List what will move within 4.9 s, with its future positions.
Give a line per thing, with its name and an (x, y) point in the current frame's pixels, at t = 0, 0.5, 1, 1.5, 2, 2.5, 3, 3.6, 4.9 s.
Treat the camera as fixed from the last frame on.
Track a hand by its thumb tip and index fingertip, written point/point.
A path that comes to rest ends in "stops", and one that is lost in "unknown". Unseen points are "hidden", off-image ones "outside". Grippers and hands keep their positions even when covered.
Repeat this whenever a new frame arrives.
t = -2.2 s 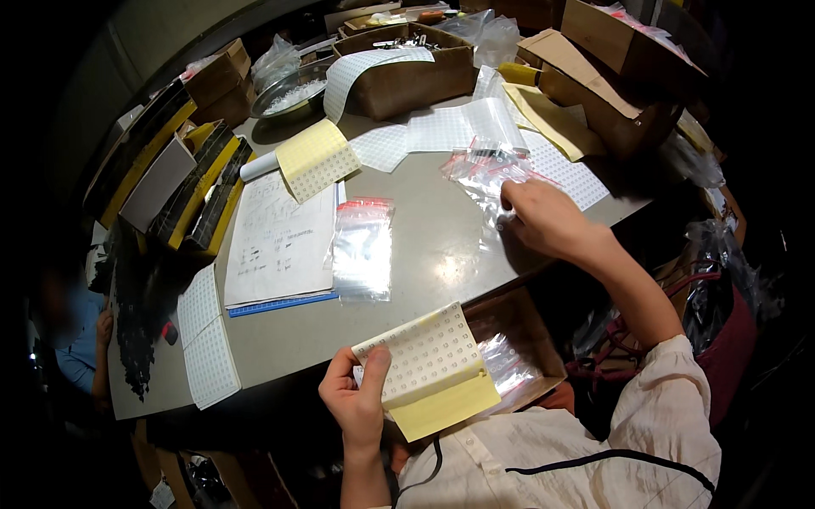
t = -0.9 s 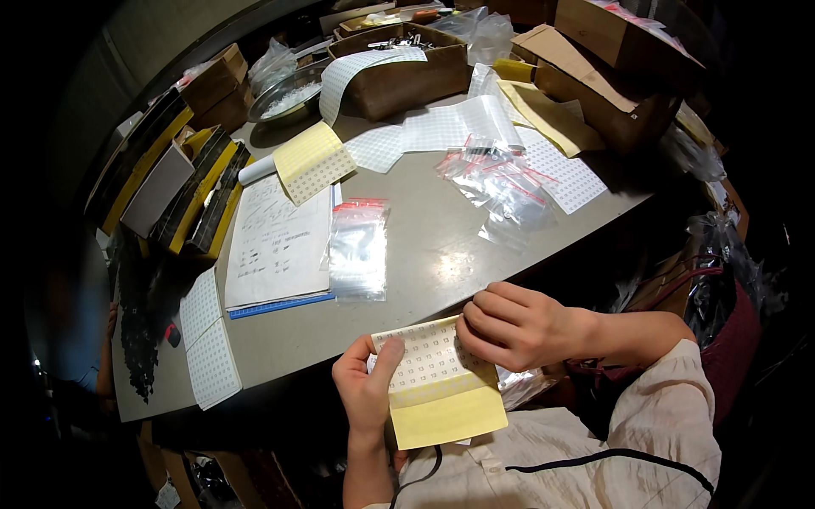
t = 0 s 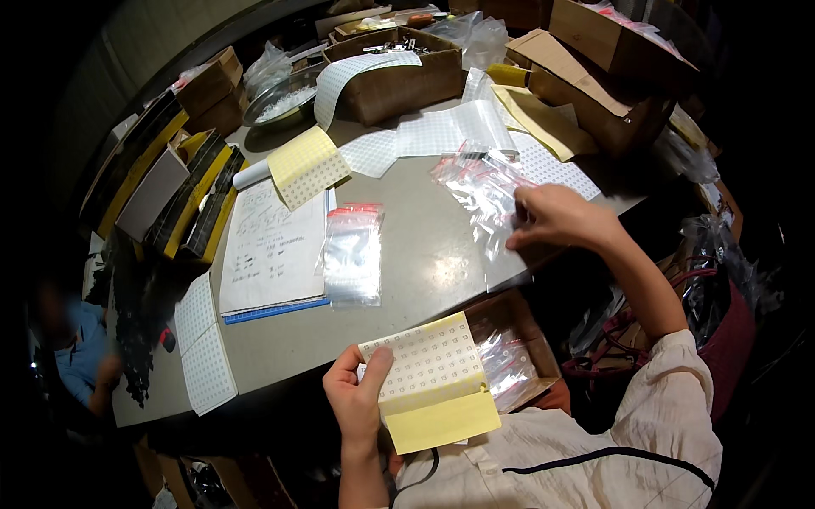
yellow-backed number sticker sheet: (430, 382) (432, 379) (432, 368) (441, 377) (453, 382) (458, 380) (449, 371) (434, 374) (447, 388)
clear zip bag with red strip: (503, 249) (508, 360) hidden hidden hidden hidden hidden hidden hidden
clear zip bag with red strip: hidden (515, 225) (511, 220) (508, 365) hidden hidden hidden hidden hidden
clear zip bag with red strip: hidden hidden hidden (518, 224) (518, 224) (518, 224) (521, 223) (462, 291) hidden
left hand: (385, 349)/(388, 351) (384, 348)/(388, 352) (385, 353)/(386, 346) (394, 357)/(387, 364) (411, 349)/(401, 362) (412, 342)/(406, 353) (401, 340)/(399, 350) (380, 350)/(378, 360) (408, 362)/(402, 368)
right hand: (511, 244)/(528, 218) (513, 295)/(514, 275) (520, 226)/(528, 202) (484, 300)/(476, 287) (463, 340)/(457, 329) (467, 345)/(469, 335) (528, 230)/(532, 223) (486, 254)/(491, 226) (485, 328)/(468, 294)

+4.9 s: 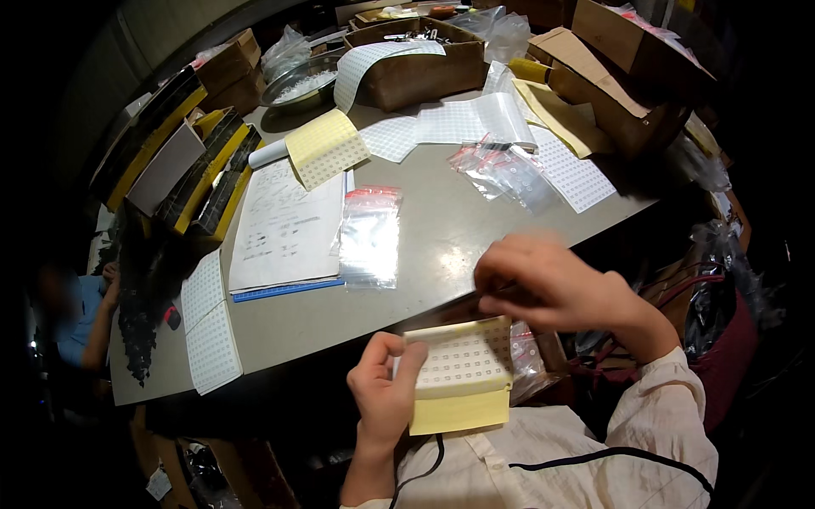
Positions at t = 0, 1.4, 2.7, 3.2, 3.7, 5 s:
yellow-backed number sticker sheet: (458, 375) (449, 363) (457, 375) (471, 374) (484, 389) (461, 383)
clear zip bag with red strip: hidden (488, 226) (460, 278) (459, 285) (494, 244) hidden
left hand: (420, 347)/(414, 354) (406, 335)/(402, 343) (410, 344)/(410, 350) (424, 347)/(428, 346) (449, 346)/(448, 349) (410, 337)/(418, 347)
right hand: (501, 316)/(486, 280) (501, 276)/(502, 263) (483, 263)/(483, 244) (483, 267)/(482, 246) (467, 343)/(461, 321) (504, 247)/(514, 228)

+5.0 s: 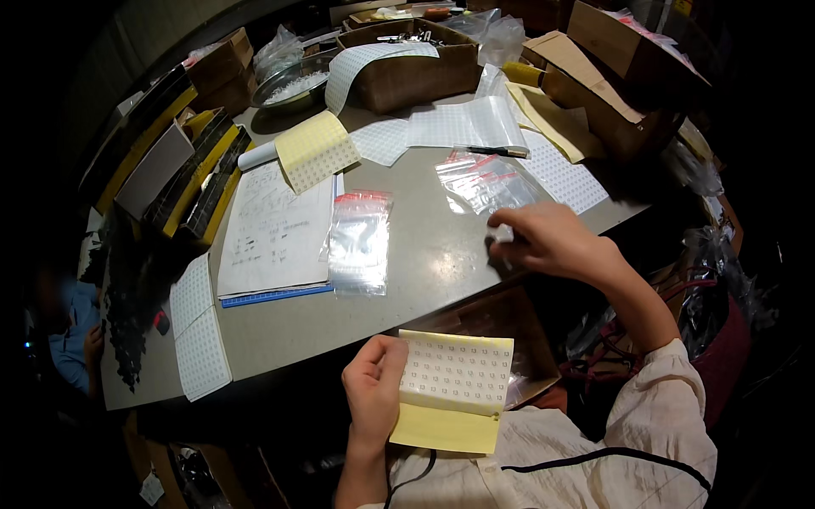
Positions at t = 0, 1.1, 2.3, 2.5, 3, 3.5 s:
yellow-backed number sticker sheet: (452, 391) (438, 380) (453, 380) (449, 379) (449, 383) (433, 377)
clear zip bag with red strip: (507, 229) (492, 276) stops
left hand: (400, 345)/(409, 354) (377, 345)/(386, 349) (416, 351)/(411, 346) (419, 351)/(412, 350) (406, 340)/(401, 343) (388, 343)/(386, 345)
right hand: (496, 254)/(505, 234) (488, 335)/(483, 290) (488, 339)/(486, 324) (485, 327)/(480, 314) (487, 338)/(474, 327) (529, 210)/(535, 201)

